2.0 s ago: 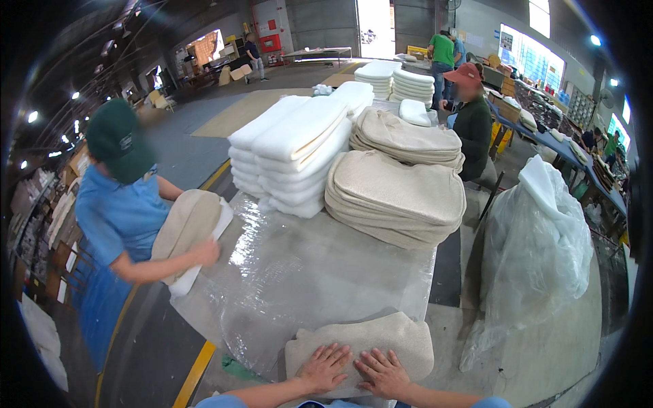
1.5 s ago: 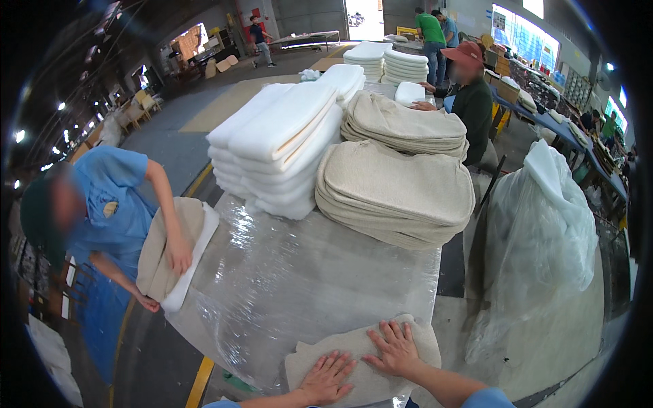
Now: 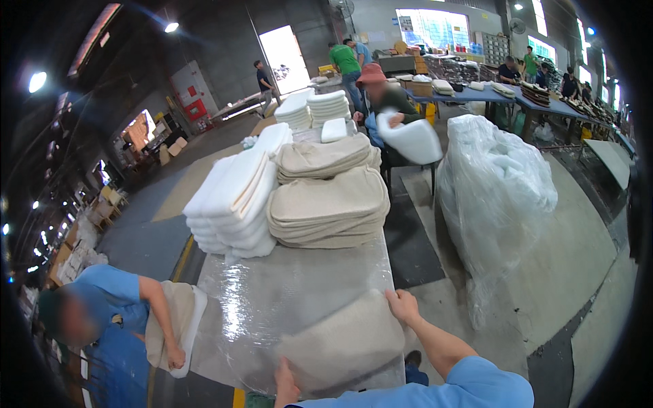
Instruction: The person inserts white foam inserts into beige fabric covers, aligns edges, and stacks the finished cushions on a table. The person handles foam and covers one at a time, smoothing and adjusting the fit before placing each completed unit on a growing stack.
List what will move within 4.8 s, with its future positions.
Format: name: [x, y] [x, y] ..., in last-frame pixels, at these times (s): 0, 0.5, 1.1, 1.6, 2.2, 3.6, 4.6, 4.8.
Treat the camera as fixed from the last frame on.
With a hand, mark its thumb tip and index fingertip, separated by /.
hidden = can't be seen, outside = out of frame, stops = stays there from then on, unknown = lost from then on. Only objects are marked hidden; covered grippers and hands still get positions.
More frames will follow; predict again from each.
beige fabric-covered cushion: [342, 342] [338, 343] [336, 341] [355, 337] [354, 338] [374, 385] stops
left hand: [280, 354]/[287, 354] [265, 350]/[268, 342] [291, 370]/[274, 350] [326, 372]/[314, 353] [323, 375]/[310, 355] [356, 389]/[355, 394] [356, 352]/[351, 354] [355, 363]/[358, 357]
right hand: [390, 288]/[396, 296] [406, 292]/[398, 291] [400, 271]/[386, 279] [397, 273]/[386, 287] [398, 284]/[388, 296] [359, 366]/[359, 365] [388, 351]/[392, 351] [382, 357]/[379, 349]

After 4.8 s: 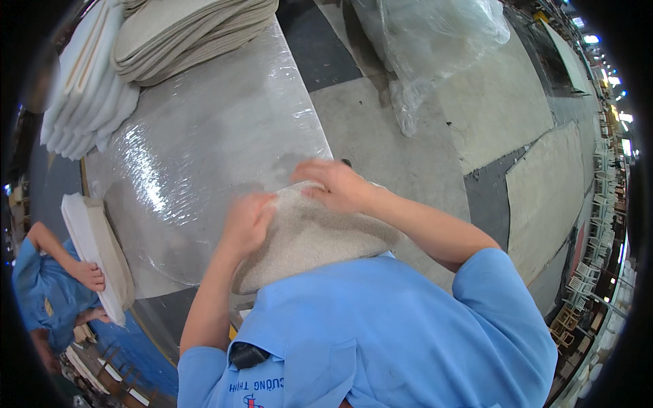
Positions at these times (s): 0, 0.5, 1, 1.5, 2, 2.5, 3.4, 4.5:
beige fabric-covered cushion: [314, 237] [312, 224] [304, 215] [263, 162] [268, 175] [284, 167] [248, 174] [278, 172]
left hand: [276, 212]/[276, 199] [229, 229]/[242, 223] [205, 236]/[224, 221] [194, 209]/[186, 197] [234, 231]/[211, 221] [210, 201]/[197, 200] [192, 227]/[204, 221] [206, 244]/[202, 225]
right hand: [307, 194]/[299, 181] [346, 181]/[337, 185] [402, 162]/[372, 182] [340, 129]/[338, 119] [301, 169]/[305, 131] [373, 118]/[350, 116] [325, 76]/[316, 68] [358, 79]/[342, 81]

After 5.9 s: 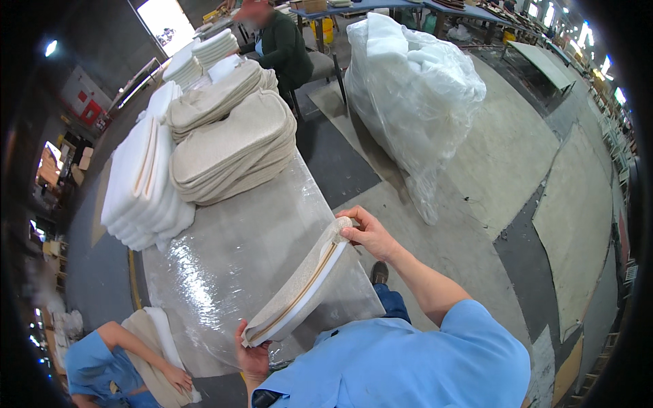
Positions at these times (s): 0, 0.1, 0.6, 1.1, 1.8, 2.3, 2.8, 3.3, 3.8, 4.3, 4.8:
beige fabric-covered cushion: [299, 286] [298, 284] [323, 269] [331, 270] [300, 266] [292, 262] [298, 260] [285, 268] [305, 267] [327, 275] [342, 267]
left hand: [237, 335]/[243, 320] [240, 337]/[246, 323] [310, 347]/[297, 326] [324, 260]/[297, 230] [261, 209]/[261, 205] [264, 217]/[265, 212] [248, 195]/[263, 193] [233, 204]/[246, 211] [254, 332]/[245, 323] [317, 278]/[306, 254] [342, 197]/[342, 189]
right hand: [340, 229]/[338, 219] [338, 226]/[336, 215] [327, 187]/[318, 182] [312, 212]/[298, 185] [271, 203]/[269, 200] [272, 213]/[272, 213] [284, 211]/[282, 207] [290, 226]/[282, 211] [359, 191]/[339, 203] [338, 198]/[334, 189] [355, 203]/[350, 198]

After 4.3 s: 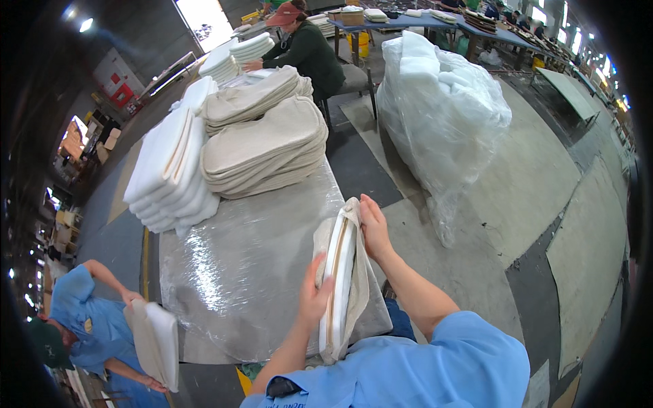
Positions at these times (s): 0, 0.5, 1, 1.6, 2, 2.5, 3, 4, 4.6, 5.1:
beige fabric-covered cushion: [341, 277] [356, 272] [361, 269] [353, 267] [353, 268] [346, 273] [316, 272] [301, 288] [296, 288] [289, 288]
left hand: [331, 279]/[323, 255] [365, 204]/[365, 197] [360, 199]/[363, 199] [348, 203]/[349, 204] [351, 202]/[352, 203] [268, 329]/[278, 326] [252, 307]/[261, 300] [230, 242]/[244, 230] [245, 252]/[243, 249] [250, 257]/[248, 255]
right hand: [361, 205]/[358, 196] [377, 212]/[372, 207] [369, 206]/[368, 204] [365, 206]/[359, 203] [354, 195]/[350, 196] [355, 186]/[355, 189] [376, 211]/[381, 216] [264, 245]/[252, 227] [247, 239]/[246, 239] [249, 244]/[249, 244]

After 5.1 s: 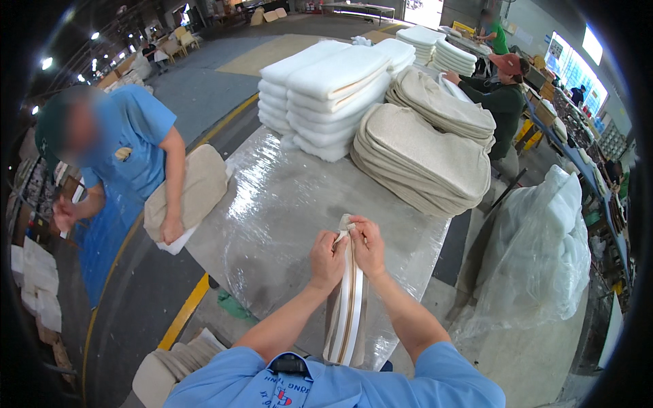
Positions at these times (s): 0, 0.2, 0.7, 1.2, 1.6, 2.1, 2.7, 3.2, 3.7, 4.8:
beige fabric-covered cushion: [347, 294] [354, 290] [387, 303] [375, 314] [356, 325] [350, 311] outside outside outside outside
left hand: [343, 239]/[342, 236] [346, 249]/[348, 245] [367, 313]/[371, 302] [306, 338]/[312, 332] [269, 353]/[293, 343] [272, 350]/[293, 337] outside outside outside outside
right hand: [352, 228]/[352, 228] [380, 218]/[374, 213] [409, 232]/[411, 226] [438, 256]/[431, 261] [432, 267]/[420, 274] [421, 255]/[405, 251] outside/[295, 389] unknown

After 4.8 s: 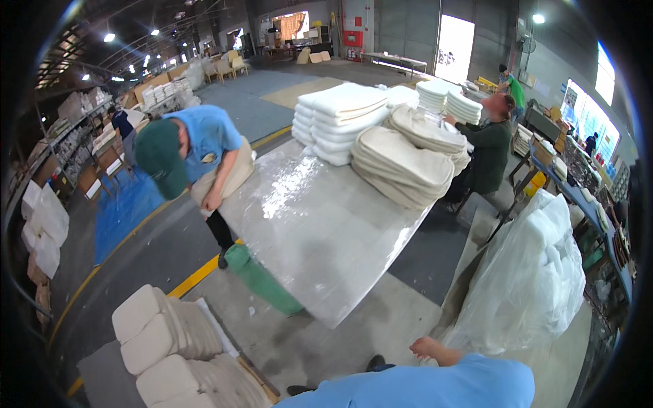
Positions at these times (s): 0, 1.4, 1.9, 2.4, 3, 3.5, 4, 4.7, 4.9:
white foam insert: [347, 100] [347, 100] [348, 105] [356, 93] [349, 129] [334, 250] [340, 276] stops
left hand: [263, 374]/[259, 376] [319, 120]/[312, 122] [321, 103]/[315, 111] [343, 79]/[338, 84] [312, 145]/[294, 149] [299, 280]/[287, 276] [295, 285]/[295, 288] [276, 272]/[284, 276] [277, 271]/[286, 275]
right hand: [408, 348]/[411, 353] [418, 170]/[412, 169] [416, 164]/[410, 167] [412, 165]/[406, 168] [411, 147]/[402, 153] [387, 201]/[380, 214] [392, 239]/[389, 251] [381, 230]/[379, 242] [383, 228]/[380, 240]

